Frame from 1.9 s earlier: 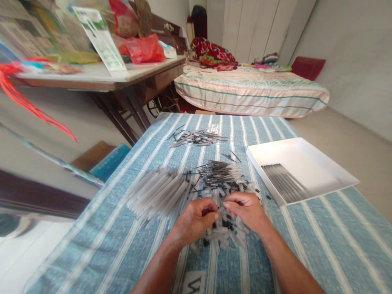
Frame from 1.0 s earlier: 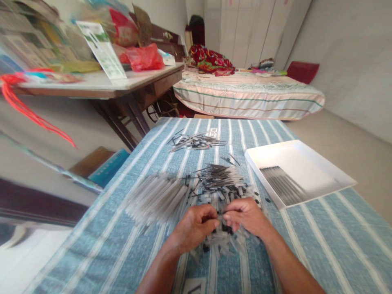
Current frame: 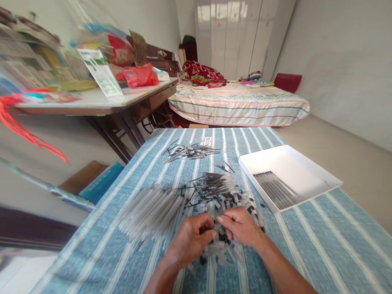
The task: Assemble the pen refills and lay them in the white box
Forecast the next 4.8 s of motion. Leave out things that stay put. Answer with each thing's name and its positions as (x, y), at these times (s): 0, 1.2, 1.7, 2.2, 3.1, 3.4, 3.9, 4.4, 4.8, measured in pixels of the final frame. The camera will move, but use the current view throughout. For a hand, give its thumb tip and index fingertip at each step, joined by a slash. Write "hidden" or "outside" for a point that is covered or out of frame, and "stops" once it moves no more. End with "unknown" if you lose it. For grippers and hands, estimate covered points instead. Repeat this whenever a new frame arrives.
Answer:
translucent pen barrel: (212, 227) (214, 225) (215, 226) (215, 227) (219, 222) hidden hidden hidden hidden
left hand: (213, 233)/(211, 236) (214, 231)/(212, 234) (214, 233)/(212, 236) (212, 233)/(212, 236) (218, 227)/(220, 232) (217, 225)/(219, 226) (217, 222)/(219, 223) (219, 225)/(222, 228) (217, 227)/(219, 232)
right hand: (217, 219)/(229, 235) (219, 222)/(229, 231) (220, 220)/(232, 232) (220, 223)/(230, 233) (222, 213)/(234, 230) (226, 209)/(236, 225) (224, 209)/(233, 222) (230, 224)/(235, 229) (237, 225)/(241, 232)

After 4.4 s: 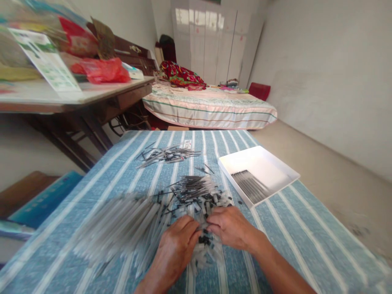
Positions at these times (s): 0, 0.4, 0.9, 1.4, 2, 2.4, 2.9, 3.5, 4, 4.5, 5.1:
translucent pen barrel: hidden hidden (190, 222) (177, 206) (179, 222) (182, 225) (189, 228) (192, 215) (255, 181) stops
clear pen cap with black clip: hidden hidden hidden (216, 248) (209, 242) (206, 239) (202, 237) (207, 221) hidden hidden hidden
left hand: (199, 231)/(202, 233) (196, 234)/(199, 239) (192, 227)/(194, 231) (181, 221)/(178, 220) (187, 223)/(184, 224) (190, 227)/(187, 228) (193, 225)/(192, 229) (197, 226)/(197, 226) (201, 228)/(200, 229) stops
right hand: (209, 228)/(214, 233) (216, 228)/(221, 235) (215, 225)/(217, 223) (225, 248)/(224, 253) (203, 247)/(206, 252) (202, 243)/(201, 245) (204, 241)/(202, 246) (211, 224)/(209, 226) (260, 184)/(263, 189) stops

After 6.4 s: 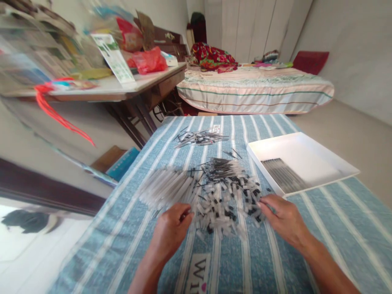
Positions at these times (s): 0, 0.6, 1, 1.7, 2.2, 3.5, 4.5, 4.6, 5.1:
translucent pen barrel: hidden hidden (190, 225) (210, 184) (207, 185) (214, 190) stops
thin black pen refill: hidden hidden hidden (233, 179) (249, 177) (229, 180) hidden hidden hidden
left hand: (192, 214)/(193, 213) (188, 227)/(192, 227) (186, 227)/(188, 230) (209, 188)/(210, 189) (206, 190)/(207, 189) (213, 195)/(214, 196) (211, 195)/(216, 182) (211, 195)/(216, 184) (213, 194)/(217, 186)
right hand: (261, 204)/(259, 208) (241, 213)/(240, 218) (245, 200)/(242, 203) (239, 184)/(239, 186) (251, 177)/(250, 180) (232, 182)/(227, 179) (234, 195)/(232, 185) (233, 195)/(232, 184) (239, 187)/(238, 190)

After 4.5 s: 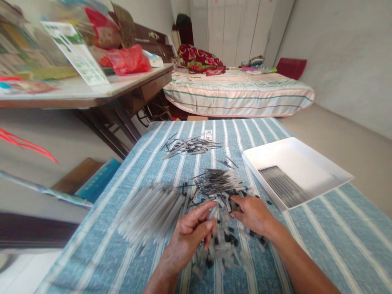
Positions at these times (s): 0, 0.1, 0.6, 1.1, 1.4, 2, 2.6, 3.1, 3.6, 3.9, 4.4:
translucent pen barrel: (212, 214) (212, 214) (213, 215) (215, 217) (217, 217) (219, 223) stops
left hand: (211, 223)/(216, 204) (212, 224)/(216, 206) (213, 222)/(217, 209) (217, 223)/(220, 212) (217, 224)/(221, 212) (223, 228)/(223, 229) (224, 232)/(226, 235) (222, 238)/(224, 233) (222, 234)/(223, 233) stops
right hand: (235, 214)/(231, 201) (234, 214)/(232, 200) (239, 204)/(238, 206) (240, 205)/(239, 207) (237, 207)/(236, 209) (229, 219)/(227, 217) (228, 223)/(229, 228) (224, 220)/(234, 231) (224, 222)/(234, 229) stops

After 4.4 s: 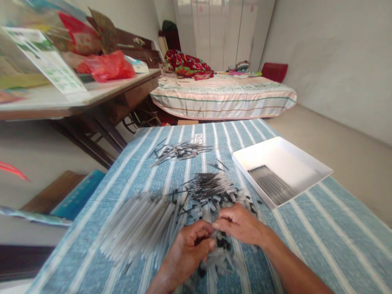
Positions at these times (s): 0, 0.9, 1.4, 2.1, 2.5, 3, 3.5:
translucent pen barrel: (210, 233) (211, 225) (186, 210) (173, 217) (175, 216) (177, 218) (181, 222)
clear pen cap with black clip: hidden hidden hidden (218, 224) (217, 229) (216, 229) (210, 226)
left hand: (213, 242)/(214, 242) (212, 232)/(212, 238) (192, 214)/(192, 214) (179, 214)/(176, 214) (182, 214)/(178, 214) (184, 215)/(179, 214) (185, 217)/(185, 220)
right hand: (214, 226)/(226, 234) (220, 207)/(230, 220) (220, 214)/(223, 213) (216, 226)/(217, 234) (216, 231)/(216, 238) (214, 231)/(212, 238) (211, 229)/(211, 234)

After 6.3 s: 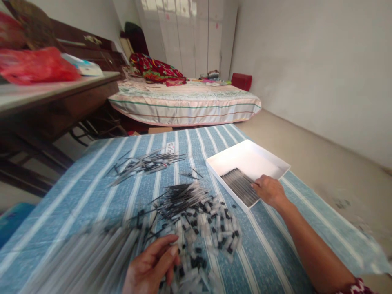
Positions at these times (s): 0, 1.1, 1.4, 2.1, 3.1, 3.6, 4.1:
thin black pen refill: hidden (153, 229) (153, 230) (152, 229) (161, 235) (157, 242) (155, 243)
left hand: (179, 246)/(179, 240) (157, 246)/(156, 236) (156, 246)/(160, 238) (148, 246)/(153, 238) (158, 243)/(164, 240) (147, 257)/(149, 259) (150, 264)/(152, 265)
right hand: (253, 183)/(257, 188) (203, 224)/(204, 225) (203, 226)/(205, 225) (202, 230)/(202, 232) (201, 227)/(198, 228) (206, 219)/(205, 219) (182, 228)/(181, 231)

